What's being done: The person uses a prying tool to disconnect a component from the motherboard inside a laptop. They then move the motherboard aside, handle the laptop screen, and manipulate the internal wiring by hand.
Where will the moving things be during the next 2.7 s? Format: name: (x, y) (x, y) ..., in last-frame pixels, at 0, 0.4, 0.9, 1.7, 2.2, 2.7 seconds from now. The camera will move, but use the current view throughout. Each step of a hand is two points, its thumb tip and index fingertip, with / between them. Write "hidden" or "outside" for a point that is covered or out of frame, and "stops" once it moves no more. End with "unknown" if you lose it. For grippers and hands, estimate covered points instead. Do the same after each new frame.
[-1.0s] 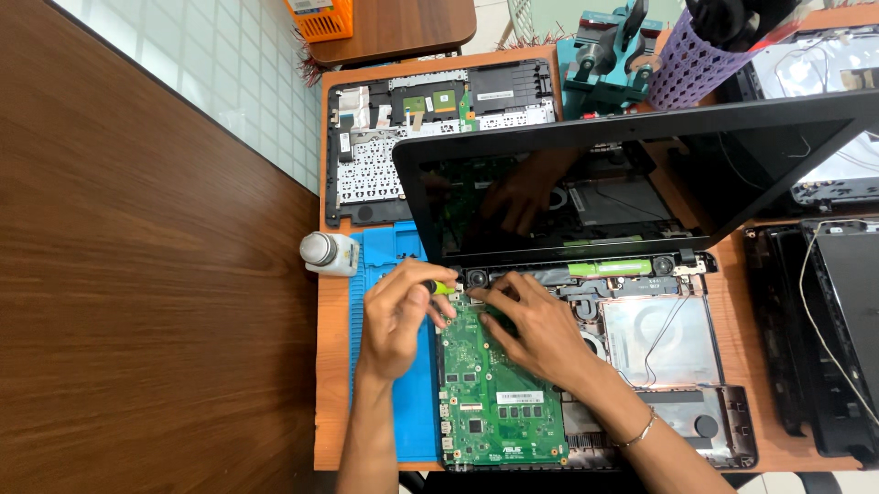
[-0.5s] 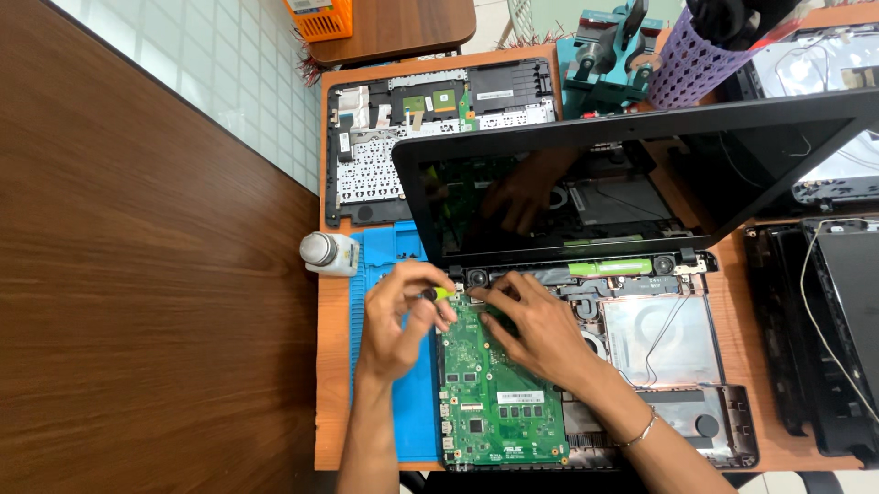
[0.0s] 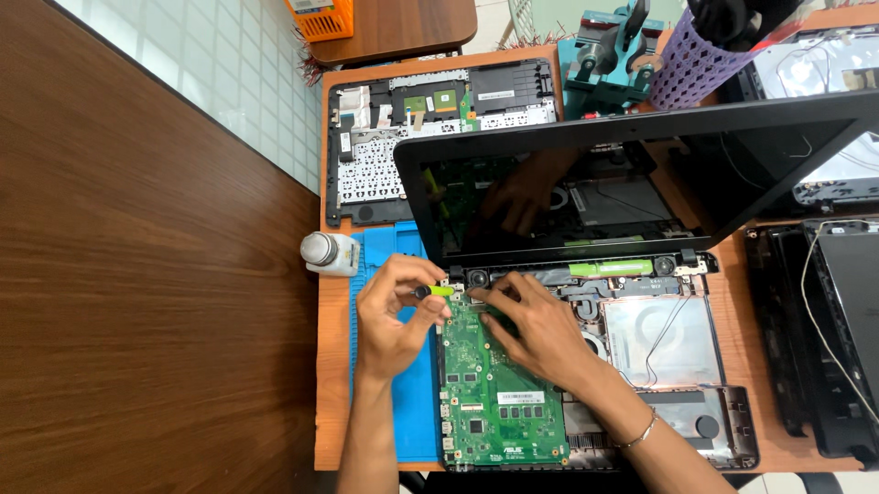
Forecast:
green-handled screwdriver: (438, 291) (432, 290) (380, 284) (372, 263) (364, 263) (365, 262)
left hand: (445, 294)/(432, 282) (432, 291)/(422, 281) (353, 278)/(363, 271) (358, 257)/(369, 254) (348, 258)/(361, 254) (346, 260)/(363, 256)
right hand: (485, 320)/(473, 293) (484, 322)/(471, 293) (471, 326)/(463, 297) (408, 310)/(411, 254) stops

